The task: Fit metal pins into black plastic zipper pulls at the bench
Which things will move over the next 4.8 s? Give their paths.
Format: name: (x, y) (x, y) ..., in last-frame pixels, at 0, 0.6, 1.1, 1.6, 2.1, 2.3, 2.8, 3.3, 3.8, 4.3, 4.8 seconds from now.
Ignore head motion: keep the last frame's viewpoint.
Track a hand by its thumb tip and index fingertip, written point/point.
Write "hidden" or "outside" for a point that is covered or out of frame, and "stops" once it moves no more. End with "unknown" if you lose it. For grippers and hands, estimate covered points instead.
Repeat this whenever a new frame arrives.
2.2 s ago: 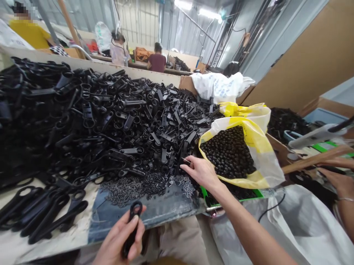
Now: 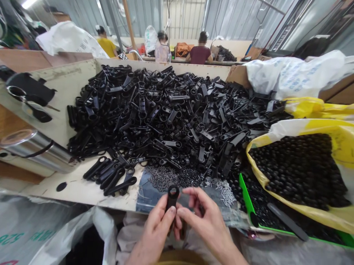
black plastic ring-ended pull body: (172, 201) (180, 218) (178, 217) (176, 215) (182, 219) (174, 209) (132, 187) (118, 183) (119, 182) (117, 189) (119, 178)
flat black plastic pull cover: (171, 205) (174, 221) (172, 221) (171, 219) (175, 224) (169, 214) (130, 189) (117, 185) (120, 185) (115, 189) (117, 181)
thin metal pick tool: hidden hidden (192, 202) (190, 205) (201, 205) (190, 199) (157, 193) (142, 183) (144, 172) (139, 170) (134, 169)
left hand: (174, 205)/(176, 193) (179, 226)/(186, 219) (178, 222)/(183, 217) (175, 220)/(180, 211) (175, 226)/(177, 237) (172, 216)/(174, 229) (129, 189)/(126, 184) (116, 189)/(121, 188) (123, 186)/(124, 182) (120, 203)/(123, 194) (123, 188)/(128, 182)
right hand: (176, 209)/(179, 201) (180, 221)/(180, 219) (177, 217)/(177, 215) (175, 213)/(171, 208) (180, 214)/(179, 218) (175, 206)/(176, 211) (156, 191)/(153, 194) (141, 184)/(142, 191) (147, 174)/(146, 177) (141, 194)/(137, 182) (141, 172)/(133, 168)

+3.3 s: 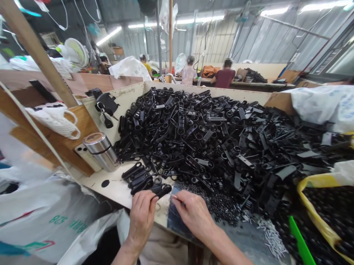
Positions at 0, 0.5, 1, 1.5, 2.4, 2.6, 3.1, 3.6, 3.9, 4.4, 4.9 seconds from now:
black plastic ring-ended pull body: hidden hidden hidden hidden (147, 164) (151, 167) (207, 226) (205, 236) (199, 240) (206, 243) (209, 248)
small black plastic insert: hidden hidden hidden hidden hidden hidden hidden (253, 226) (229, 239) (228, 237) (215, 246)
thin metal pick tool: (175, 197) (176, 184) (172, 182) (168, 180) (217, 214) (228, 222) (236, 186) (244, 220) (231, 236) (237, 236) (228, 246)
left hand: (154, 196)/(157, 196) (159, 195)/(160, 191) (155, 211)/(160, 203) (159, 196)/(163, 191) (148, 156)/(147, 158) (155, 163)/(153, 163) (221, 225)/(210, 220) (207, 216)/(214, 226) (199, 223)/(207, 229) (222, 249)/(214, 236) (214, 258)/(209, 235)
right hand: (175, 197)/(175, 204) (178, 187)/(177, 191) (172, 207)/(170, 193) (175, 184)/(167, 178) (222, 217)/(212, 215) (233, 226)/(223, 223) (236, 193)/(237, 189) (241, 218)/(232, 216) (237, 243)/(228, 238) (232, 234)/(227, 236) (227, 243)/(220, 245)

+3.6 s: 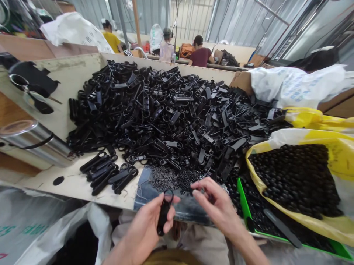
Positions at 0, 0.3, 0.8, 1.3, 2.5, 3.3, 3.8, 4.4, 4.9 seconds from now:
black plastic ring-ended pull body: (164, 212) (158, 217) (167, 217) (170, 220) (165, 221) (161, 231) (154, 191) (156, 191) (162, 195)
small black plastic insert: (206, 194) (188, 209) (187, 207) (176, 217) (168, 219) (165, 226) (156, 187) (158, 187) (165, 192)
thin metal pick tool: (200, 191) (190, 206) (195, 205) (184, 215) hidden hidden (191, 205) (192, 191) (189, 192)
left hand: (167, 194)/(175, 201) (158, 202)/(167, 205) (178, 219)/(177, 208) (175, 226)/(175, 209) (161, 231)/(167, 207) (168, 235)/(166, 215) (154, 191)/(153, 190) (155, 190)/(155, 188) (159, 194)/(161, 194)
right hand: (197, 190)/(191, 190) (194, 210)/(188, 207) (190, 204)/(187, 206) (183, 213)/(178, 216) (171, 216)/(169, 214) (169, 217)/(164, 218) (186, 203)/(181, 206) (193, 192)/(189, 195) (191, 192)/(188, 198)

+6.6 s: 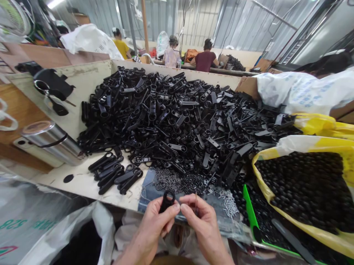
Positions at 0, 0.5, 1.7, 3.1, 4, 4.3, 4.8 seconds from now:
black plastic ring-ended pull body: (166, 203) (172, 215) (171, 215) (165, 212) (170, 215) (165, 212) (165, 211)
flat black plastic pull cover: hidden hidden hidden hidden hidden (211, 181) (226, 165)
thin metal pick tool: (196, 202) (193, 212) (176, 218) hidden (210, 165) (208, 178) (223, 161)
left hand: (180, 201)/(176, 208) (187, 207)/(179, 213) (174, 219)/(174, 211) (166, 215)/(163, 203) (179, 206)/(179, 211) (176, 205)/(176, 206) (164, 202)/(172, 198)
right hand: (182, 203)/(179, 204) (188, 213)/(185, 211) (182, 225)/(171, 221) (176, 224)/(170, 216) (206, 173)/(213, 171) (216, 183)/(209, 181) (220, 165)/(222, 165)

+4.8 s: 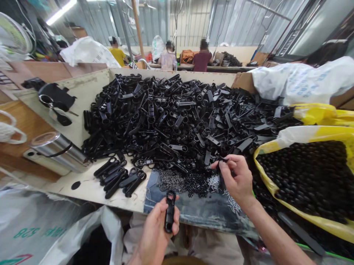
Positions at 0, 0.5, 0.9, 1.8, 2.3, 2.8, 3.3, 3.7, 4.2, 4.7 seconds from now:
black plastic ring-ended pull body: (170, 211) (172, 207) (169, 210) (178, 205) (177, 204) (169, 211) (167, 204) (169, 202) (182, 212) (153, 197)
flat black plastic pull cover: (226, 162) (178, 206) (192, 213) hidden hidden (190, 216) (170, 209) (171, 205) (181, 215) (151, 199)
thin metal pick tool: (222, 158) (205, 185) (189, 209) (185, 208) (185, 208) (186, 208) (180, 220) (173, 235) hidden hidden
left hand: (168, 202)/(176, 198) (168, 206)/(171, 193) (172, 204)/(175, 196) (188, 206)/(188, 203) (186, 202)/(186, 204) (173, 205)/(178, 199) (164, 201)/(171, 194) (169, 200)/(174, 193) (179, 217)/(178, 210) (154, 208)/(153, 194)
right hand: (220, 162)/(222, 162) (182, 211)/(179, 210) (188, 211)/(187, 204) (195, 213)/(187, 214) (197, 217)/(186, 214) (194, 223)/(189, 208) (181, 227)/(172, 213) (178, 222)/(170, 210) (181, 216)/(181, 214) (186, 212)/(184, 194)

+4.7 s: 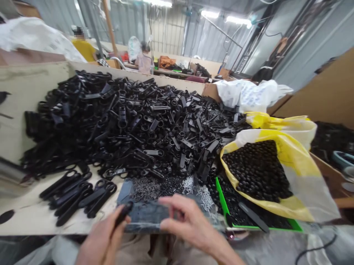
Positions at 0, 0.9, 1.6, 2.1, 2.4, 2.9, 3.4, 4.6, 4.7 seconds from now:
black plastic ring-ended pull body: (123, 215) (78, 199) stops
flat black plastic pull cover: (121, 218) (75, 201) stops
black plastic ring-ended pull body: hidden hidden (157, 218) (156, 229) (155, 235) (157, 240) (155, 238) (141, 243) (134, 235)
small black plastic insert: hidden hidden (171, 210) (162, 224) (162, 226) (162, 233) (158, 235) (157, 232) hidden
thin metal pick tool: hidden (185, 183) (177, 202) (170, 219) (169, 223) hidden hidden hidden hidden
left hand: (126, 227)/(126, 209) (150, 177)/(157, 174) (163, 213)/(151, 214) (162, 232)/(165, 218) (164, 238)/(162, 216) (164, 243)/(164, 226) (148, 252)/(160, 232) (148, 247)/(152, 233) (144, 234)/(145, 225)
right hand: (161, 224)/(159, 204) (183, 181)/(177, 179) (174, 210)/(168, 205) (166, 221)/(159, 220) (168, 222)/(160, 222) (170, 233)/(160, 235) (158, 241)/(153, 225) (147, 243)/(143, 227) (151, 239)/(147, 221)

